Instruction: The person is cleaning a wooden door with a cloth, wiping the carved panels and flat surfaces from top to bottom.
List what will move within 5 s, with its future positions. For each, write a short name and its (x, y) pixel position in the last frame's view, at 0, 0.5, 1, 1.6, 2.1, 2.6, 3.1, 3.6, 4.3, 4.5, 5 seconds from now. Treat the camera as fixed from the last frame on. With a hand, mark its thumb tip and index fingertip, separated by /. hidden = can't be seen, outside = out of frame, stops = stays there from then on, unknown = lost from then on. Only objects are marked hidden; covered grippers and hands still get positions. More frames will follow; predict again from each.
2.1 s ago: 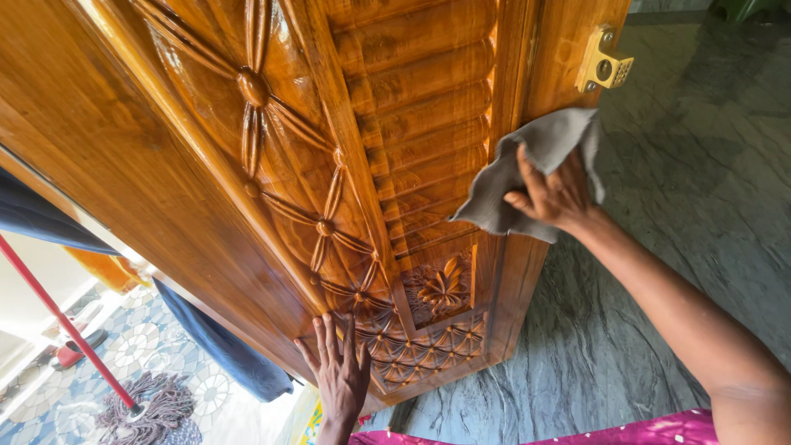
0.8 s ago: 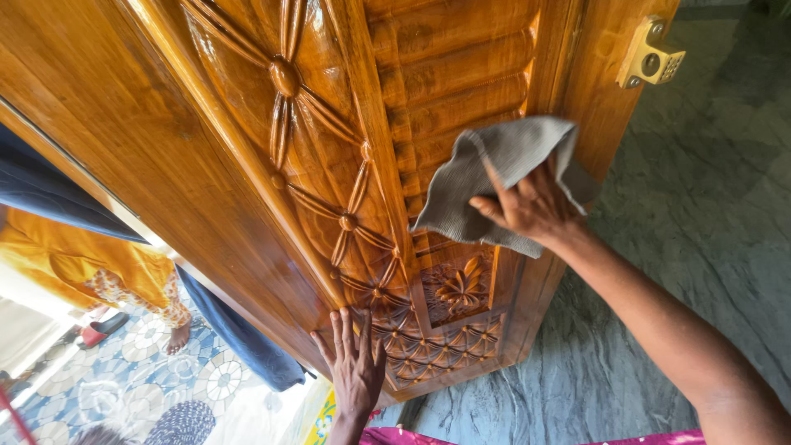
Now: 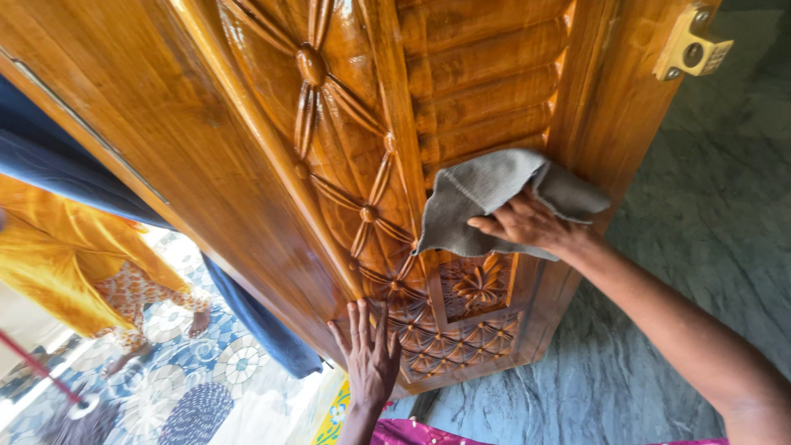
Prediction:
grey cleaning cloth: (497, 200) (481, 230) (514, 180) (490, 211) (503, 188) (471, 222) (463, 222) (466, 234) (537, 203) (524, 208) (461, 229)
right hand: (474, 225)/(473, 181) (461, 259)/(434, 240) (493, 208)/(485, 171) (472, 240)/(446, 213) (481, 217)/(472, 183) (449, 257)/(435, 227) (440, 259)/(425, 224) (448, 269)/(425, 243) (520, 240)/(497, 215) (507, 244)/(486, 215) (442, 263)/(421, 242)

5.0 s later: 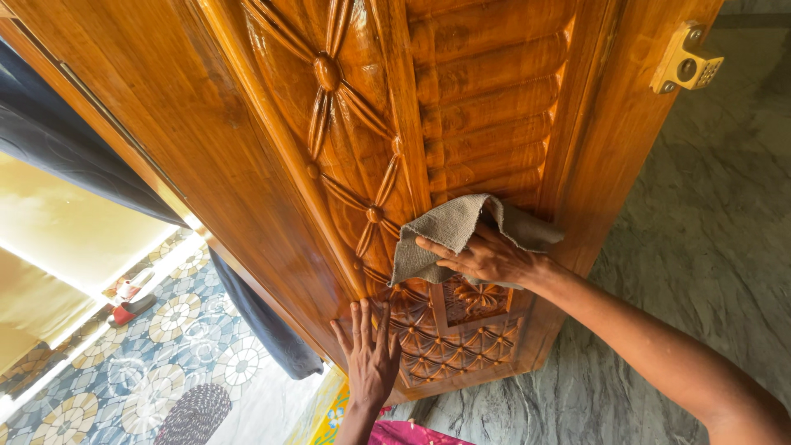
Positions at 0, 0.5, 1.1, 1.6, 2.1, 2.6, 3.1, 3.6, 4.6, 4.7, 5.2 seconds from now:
grey cleaning cloth: (463, 235) (469, 223) (557, 171) (527, 181) (478, 225) (464, 226) (544, 167) (472, 207) (412, 201) (404, 188) (299, 95)
right hand: (444, 268)/(424, 246) (452, 255)/(431, 229) (532, 218)/(523, 173) (499, 222)/(492, 178) (462, 253)/(434, 239) (451, 262)/(426, 232) (518, 189)/(529, 135) (451, 245)/(434, 210) (516, 180)/(513, 140) (516, 182)/(513, 143) (521, 189)/(516, 147)

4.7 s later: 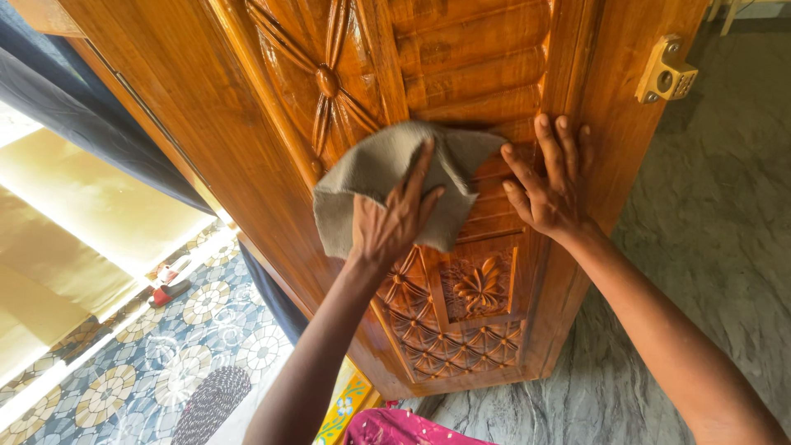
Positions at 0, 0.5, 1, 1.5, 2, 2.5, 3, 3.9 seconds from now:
grey cleaning cloth: (398, 183) (306, 97) (247, 130) (341, 119) (412, 159) (320, 123) (305, 187) (397, 187)
left hand: (442, 192)/(428, 142) (356, 89)/(306, 33) (275, 137)/(221, 93) (397, 118)/(356, 64) (454, 180)/(467, 135) (374, 133)/(358, 81) (338, 190)/(317, 159) (437, 200)/(433, 161)
right hand: (508, 183)/(506, 145) (514, 189)/(509, 149) (523, 194)/(517, 155) stops

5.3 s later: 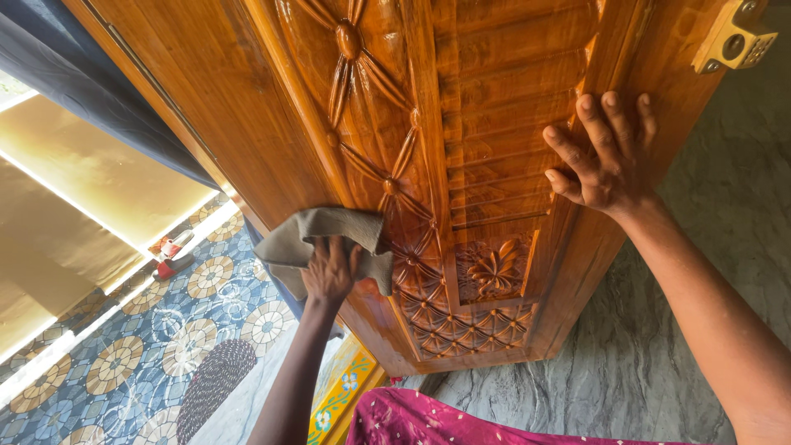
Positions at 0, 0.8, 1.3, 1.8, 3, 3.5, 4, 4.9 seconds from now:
grey cleaning cloth: (324, 245) (446, 243) (388, 271) (357, 276) (393, 290) (390, 285) (345, 282) (422, 275)
left hand: (360, 247)/(337, 221) (462, 256)/(477, 236) (398, 278)/(414, 266) (374, 285)/(361, 273) (413, 303)/(413, 294) (408, 294)/(409, 284) (381, 294)/(356, 269) (437, 285)/(460, 268)

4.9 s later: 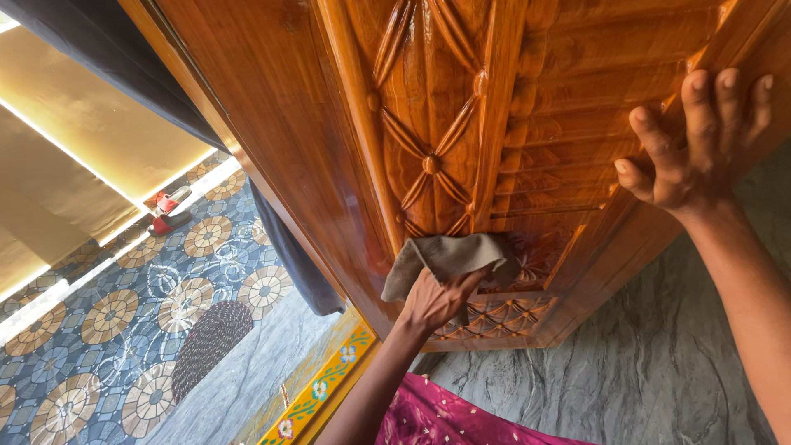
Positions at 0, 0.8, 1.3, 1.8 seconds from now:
grey cleaning cloth: (447, 265) (408, 215) (478, 190) (480, 273)
left hand: (463, 276)/(489, 259) (447, 230)/(418, 188) (530, 208)/(554, 162) (478, 204)/(496, 172)
right hand: (629, 162)/(638, 109) (625, 164)/(635, 109) (554, 250)/(538, 207) (513, 198)/(516, 144)

